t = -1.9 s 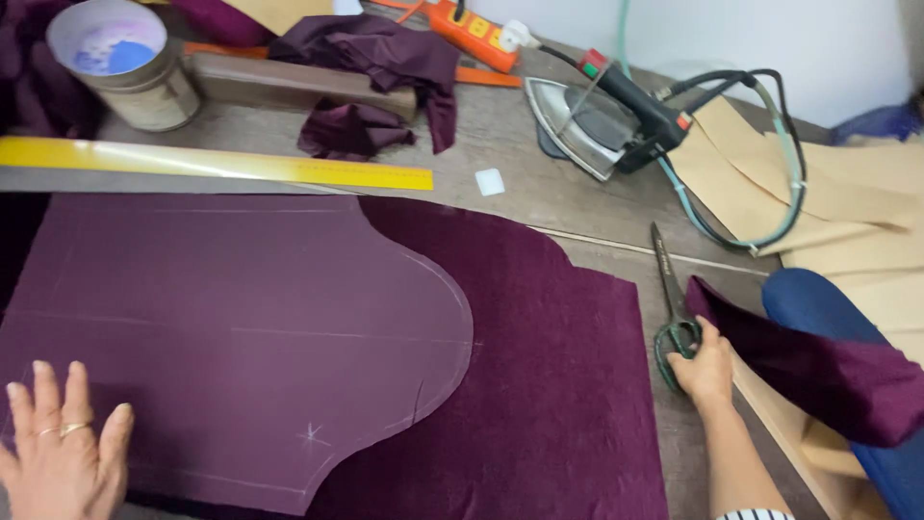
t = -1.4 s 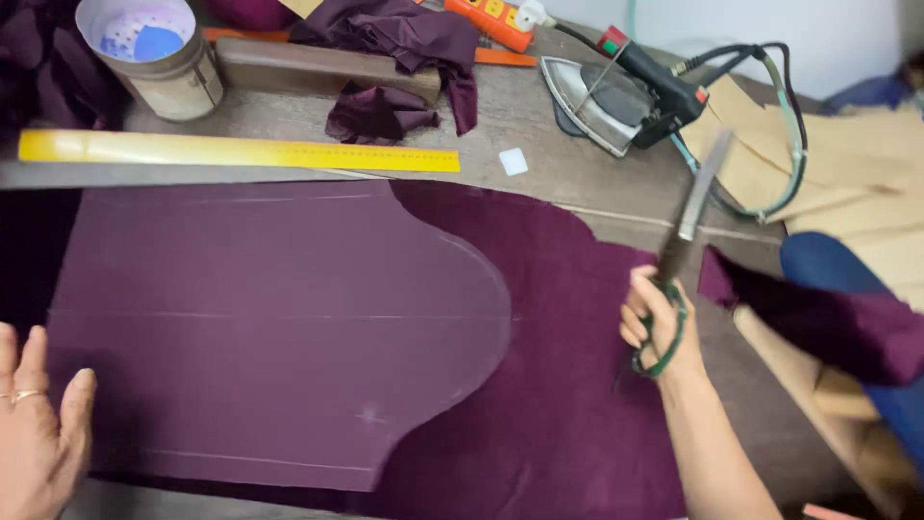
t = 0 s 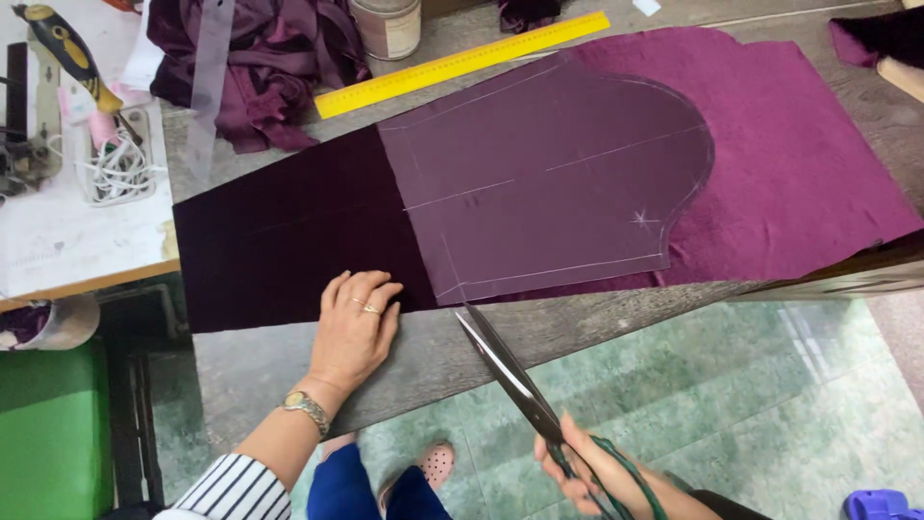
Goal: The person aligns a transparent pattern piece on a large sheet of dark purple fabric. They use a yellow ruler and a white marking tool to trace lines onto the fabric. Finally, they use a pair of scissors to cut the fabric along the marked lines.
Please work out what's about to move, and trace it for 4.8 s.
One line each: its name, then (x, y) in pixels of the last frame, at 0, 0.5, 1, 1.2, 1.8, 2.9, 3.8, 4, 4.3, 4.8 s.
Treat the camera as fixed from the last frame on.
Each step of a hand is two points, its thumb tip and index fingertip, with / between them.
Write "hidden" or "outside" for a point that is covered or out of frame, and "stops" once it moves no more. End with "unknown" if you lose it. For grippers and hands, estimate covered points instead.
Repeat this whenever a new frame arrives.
large green-handled tailor's scissors: (546, 422) (504, 396) (479, 365) (477, 364) (472, 356) (459, 327) (466, 325) (467, 324) (464, 318) (462, 313)
left hand: (397, 305)/(401, 287) (401, 286)/(397, 277) (405, 286)/(398, 274) stops
right hand: (562, 413)/(536, 455) (515, 401)/(491, 441) (478, 380)/(468, 415) (476, 391)/(473, 390) (461, 370)/(447, 387) (442, 375)/(463, 350) (460, 331)/(464, 373) (461, 332)/(464, 373) (456, 325)/(464, 367) (454, 320)/(473, 365)

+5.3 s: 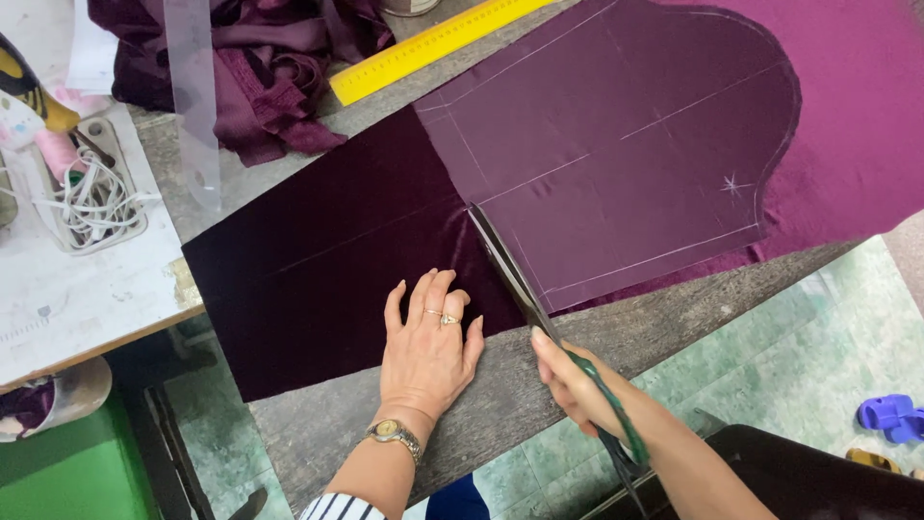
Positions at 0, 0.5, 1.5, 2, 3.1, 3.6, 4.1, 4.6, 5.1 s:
large green-handled tailor's scissors: (541, 322) (543, 333) (519, 295) (519, 289) (493, 242) (484, 224) (476, 210) (472, 215) (468, 230)
dark purple velvet end piece: (339, 253) (339, 253) (339, 253) (339, 253) (339, 253) (339, 253) (339, 253) (339, 253) (283, 283)
left hand: (479, 320)/(464, 300) (478, 323)/(462, 303) (478, 323)/(462, 303) (478, 323)/(463, 303) (477, 324)/(461, 301) (477, 322)/(462, 302) (479, 323)/(462, 304) (479, 326)/(465, 301) (221, 307)/(230, 296)
right hand: (534, 331)/(548, 384) (536, 344)/(556, 397) (507, 297)/(532, 346) (507, 292)/(527, 344) (473, 235)/(501, 284) (467, 222)/(497, 276) (453, 204)/(484, 255) (446, 208)/(477, 252) (437, 228)/(471, 271)

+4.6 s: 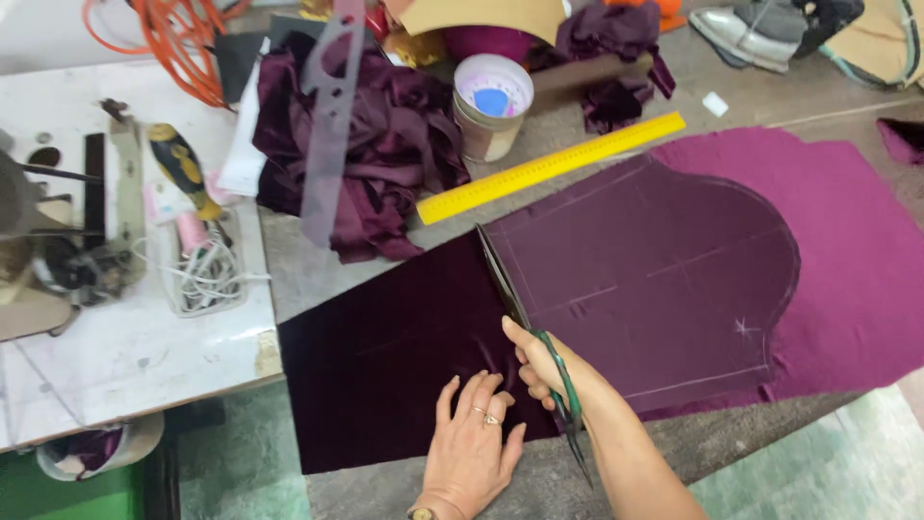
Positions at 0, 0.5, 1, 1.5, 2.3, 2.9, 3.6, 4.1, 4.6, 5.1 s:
large green-handled tailor's scissors: (523, 324) (518, 336) (623, 421) (803, 437) (897, 345) (918, 351) outside (874, 497) (847, 497) (874, 490)
dark purple velvet end piece: (401, 351) (360, 362) (317, 125) (410, 149) hidden hidden hidden hidden hidden hidden
left hand: (520, 424)/(509, 399) (299, 375)/(307, 365) (239, 35)/(264, 12) (493, 318)/(499, 273) (631, 392)/(635, 349) (615, 391)/(625, 356) (785, 414)/(810, 374) (762, 390)/(777, 350) stops
right hand: (502, 315)/(524, 355) (491, 330)/(518, 372) (623, 456)/(608, 486) (770, 429)/(787, 481) (870, 350)/(871, 351) (890, 353)/(892, 363) outside (869, 491)/outside (854, 506)/(827, 500) (872, 505)/(863, 511)

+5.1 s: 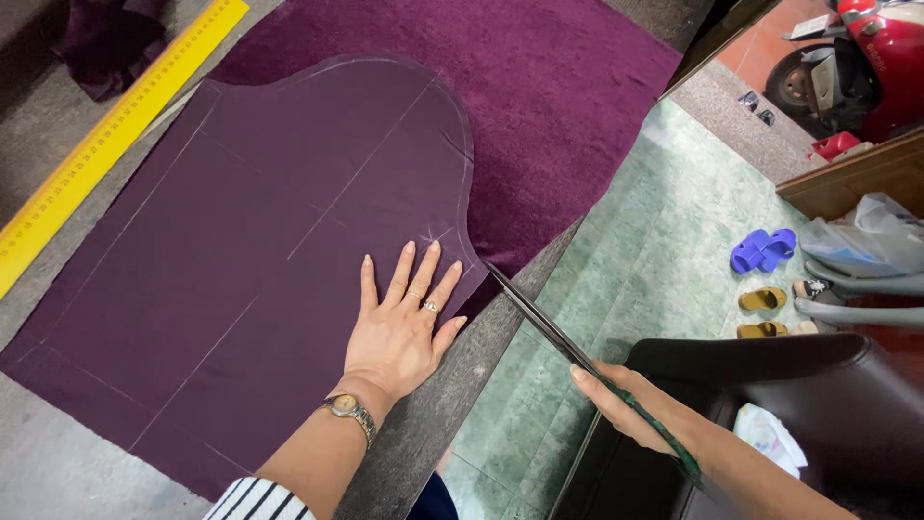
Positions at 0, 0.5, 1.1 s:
right hand: (581, 389)/(583, 391) (561, 364)/(554, 391) (558, 367)/(573, 397)

